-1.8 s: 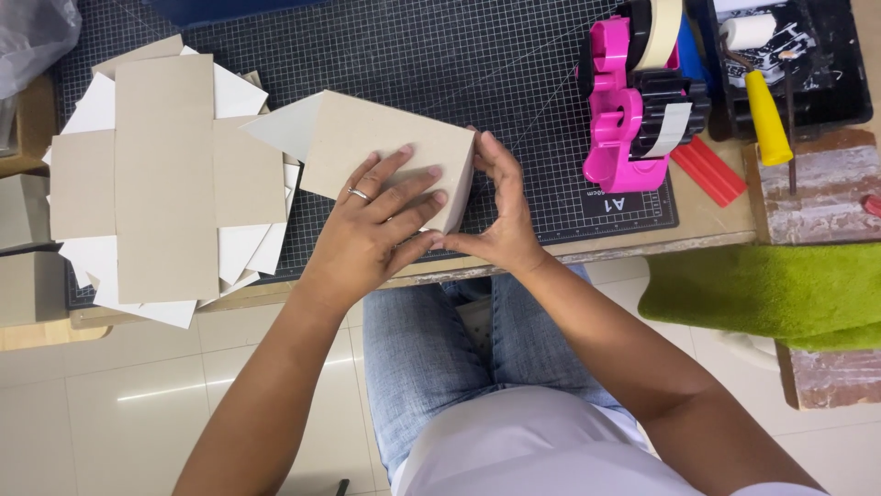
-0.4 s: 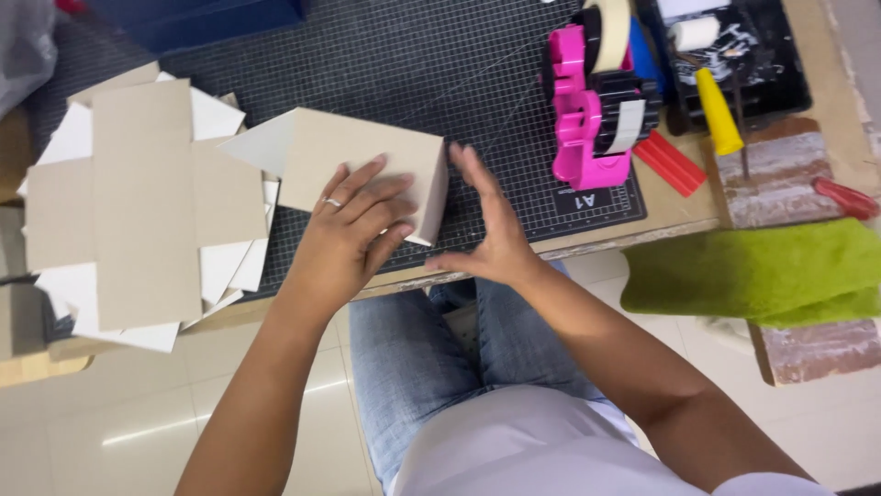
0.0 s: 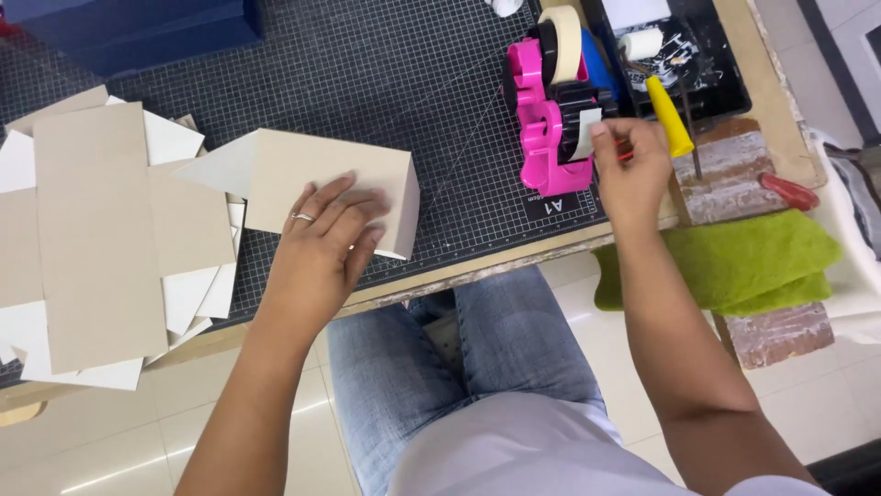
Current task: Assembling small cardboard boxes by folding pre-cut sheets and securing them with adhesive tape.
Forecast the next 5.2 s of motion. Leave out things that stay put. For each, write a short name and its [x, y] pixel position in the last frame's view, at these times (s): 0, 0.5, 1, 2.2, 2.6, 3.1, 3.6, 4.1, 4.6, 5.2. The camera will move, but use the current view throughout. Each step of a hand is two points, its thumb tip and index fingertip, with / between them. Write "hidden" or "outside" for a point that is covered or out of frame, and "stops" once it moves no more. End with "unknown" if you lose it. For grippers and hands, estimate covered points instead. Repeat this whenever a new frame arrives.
pink tape dispenser: [556, 110] [556, 110] [539, 119] stops
piece of masking tape: [589, 130] [589, 135] [556, 149] [558, 147] [561, 147] [586, 134] [519, 172] [394, 233] stops
right hand: [599, 127]/[605, 126] [604, 128]/[611, 131] [564, 148]/[579, 148] [556, 146]/[574, 144] [559, 145]/[577, 152] [583, 136]/[589, 148] [528, 179]/[529, 180] [412, 232]/[414, 236] [404, 232]/[405, 235] [403, 231]/[405, 237]

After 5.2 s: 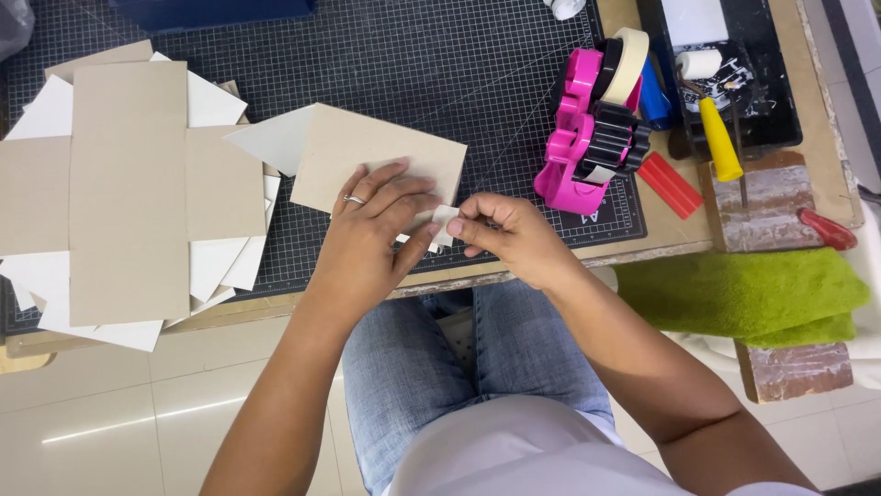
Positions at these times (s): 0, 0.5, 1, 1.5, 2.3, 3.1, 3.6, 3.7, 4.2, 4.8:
folded cardboard box: [377, 169] [376, 168] [378, 168] [378, 165] [381, 164] [384, 170] [385, 168] [386, 169] [397, 172] [407, 174]
left hand: [438, 226]/[439, 204] [436, 209]/[433, 184] [428, 227]/[441, 195] [433, 225]/[448, 192] [433, 224]/[448, 193] [435, 231]/[448, 196] [433, 228]/[446, 196] [431, 231]/[445, 199] [434, 228]/[441, 185] [435, 186]/[441, 155]
right hand: [450, 226]/[450, 232] [455, 216]/[451, 229] [450, 227]/[450, 232] [447, 227]/[447, 232] [444, 226]/[450, 234] [458, 208]/[471, 212] [437, 231]/[459, 213] [449, 211]/[467, 205] [516, 218]/[532, 214] [661, 143]/[659, 114]

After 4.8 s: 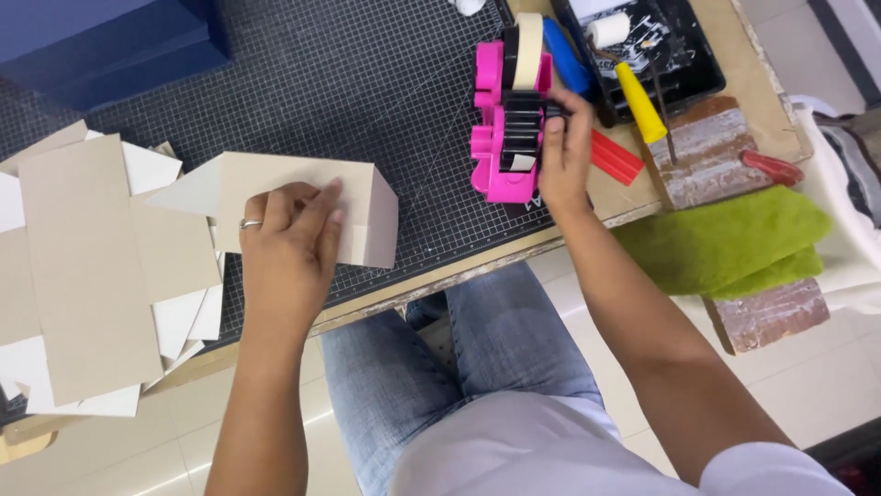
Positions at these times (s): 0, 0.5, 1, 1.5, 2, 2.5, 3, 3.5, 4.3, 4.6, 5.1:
piece of masking tape: hidden [541, 121] [538, 124] [472, 134] [374, 210] stops
left hand: [336, 212]/[336, 181] [335, 209]/[334, 185] [334, 208]/[336, 195] [335, 204]/[338, 188] [328, 205]/[336, 189] [333, 207]/[336, 191] [346, 206]/[335, 186] [352, 202]/[336, 187] [367, 242]/[360, 192] [344, 249]/[364, 199] [361, 236]/[366, 197]
right hand: [556, 123]/[555, 93] [553, 78]/[557, 93] [543, 118]/[556, 122] [485, 140]/[483, 132] [393, 213]/[382, 207] [387, 211]/[376, 207] [383, 212]/[376, 209] [382, 211]/[376, 208] [378, 210]/[379, 213] [373, 212]/[379, 220] [371, 212]/[379, 220]

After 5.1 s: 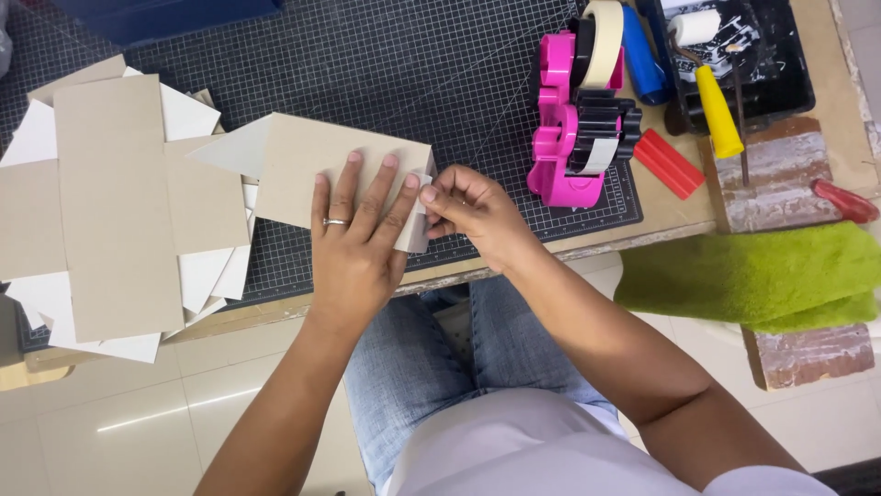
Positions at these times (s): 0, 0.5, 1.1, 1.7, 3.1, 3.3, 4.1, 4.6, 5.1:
folded cardboard box: [344, 179] [348, 180] [353, 181] [356, 182] [337, 150] [317, 154] [354, 197] [341, 215] [404, 196]
piece of masking tape: [410, 233] [414, 234] [410, 231] [401, 228] [377, 235] hidden hidden hidden hidden
piece of masking tape: [421, 192] [423, 192] [418, 193] [411, 191] [407, 197] [421, 211] hidden hidden hidden
left hand: [410, 218]/[423, 179] [411, 221]/[422, 180] [405, 230]/[398, 179] [307, 208]/[375, 150] [376, 207]/[398, 175] [432, 228]/[421, 217] [438, 213]/[437, 220] [437, 193]/[436, 203] [440, 192]/[441, 204]
right hand: [422, 194]/[428, 202] [434, 179]/[443, 187] [439, 179]/[463, 155] [420, 185]/[432, 146] [437, 176]/[436, 150] [449, 213]/[433, 177] [476, 198]/[457, 194] [476, 203]/[454, 199] [456, 211]/[459, 200]

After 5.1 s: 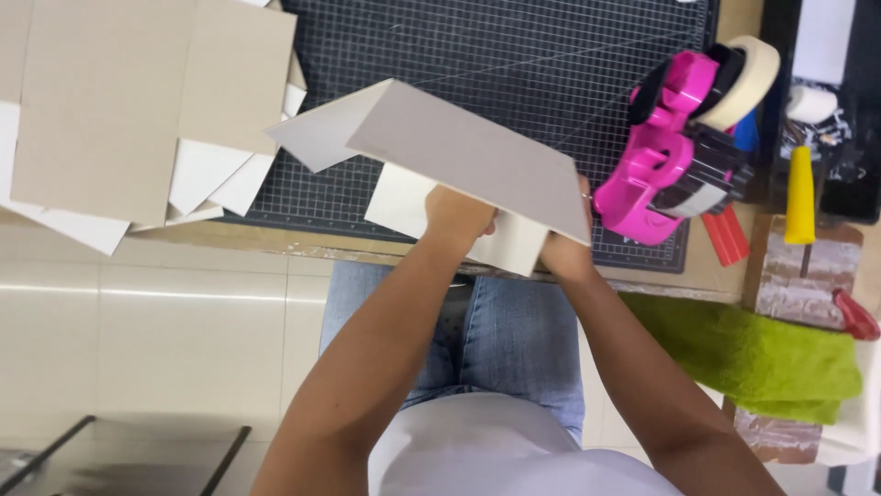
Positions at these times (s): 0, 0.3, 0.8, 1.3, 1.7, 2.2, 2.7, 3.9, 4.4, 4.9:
folded cardboard box: [454, 165] [475, 168] [467, 170] [471, 176] [480, 174] [484, 170] [489, 169] [436, 166] [431, 168] [458, 172]
piece of masking tape: hidden hidden hidden hidden hidden hidden hidden [502, 263] [464, 256] [474, 262]
piece of masking tape: hidden hidden hidden hidden hidden hidden hidden [532, 219] [495, 218] [509, 224]
left hand: [492, 175]/[487, 187] [506, 175]/[500, 189] [502, 191]/[494, 205] [477, 213]/[478, 226] [477, 208]/[480, 221] [483, 206]/[480, 218] [481, 207]/[498, 197] [452, 222]/[474, 211] [384, 209]/[307, 167] [518, 194]/[544, 199]
right hand: [507, 203]/[515, 193] [497, 209]/[504, 197] [536, 243]/[542, 229] [529, 255]/[535, 239] [532, 260]/[537, 243] [528, 267]/[532, 246] [506, 232]/[510, 206] [553, 219]/[584, 162] [509, 208]/[534, 166] [520, 211]/[544, 175]

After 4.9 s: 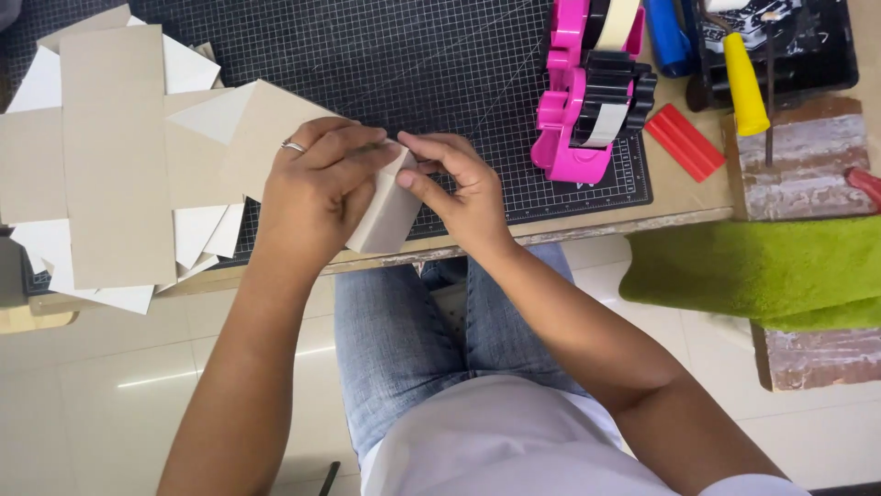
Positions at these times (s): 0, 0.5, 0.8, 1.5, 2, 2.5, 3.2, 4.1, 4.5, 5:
folded cardboard box: [314, 158] [325, 163] [334, 170] [339, 169] [299, 158] [299, 150] [298, 154] [293, 156] [291, 153] [291, 149]
pink tape dispenser: [589, 85] [589, 85] [589, 85] [589, 85] [589, 85] [590, 85] [589, 81] [561, 63] stops
piece of masking tape: [607, 124] [607, 124] [607, 124] [604, 125] [611, 127] [612, 136] [622, 139] [446, 187] [415, 187] [410, 183]
left hand: [373, 161]/[398, 158] [381, 164]/[402, 158] [382, 165]/[402, 155] [371, 163]/[395, 154] [366, 157]/[385, 153] [364, 156]/[385, 150] [363, 158]/[383, 155] [360, 155]/[381, 151] [355, 150]/[378, 143] [354, 147]/[378, 140]
right hand: [397, 176]/[405, 138] [400, 180]/[407, 143] [413, 181]/[420, 143] [623, 137]/[637, 125] [614, 123]/[623, 123] [613, 130]/[623, 129] [628, 135]/[631, 138] [454, 188]/[451, 184] [422, 183]/[416, 182] [417, 179]/[410, 177]

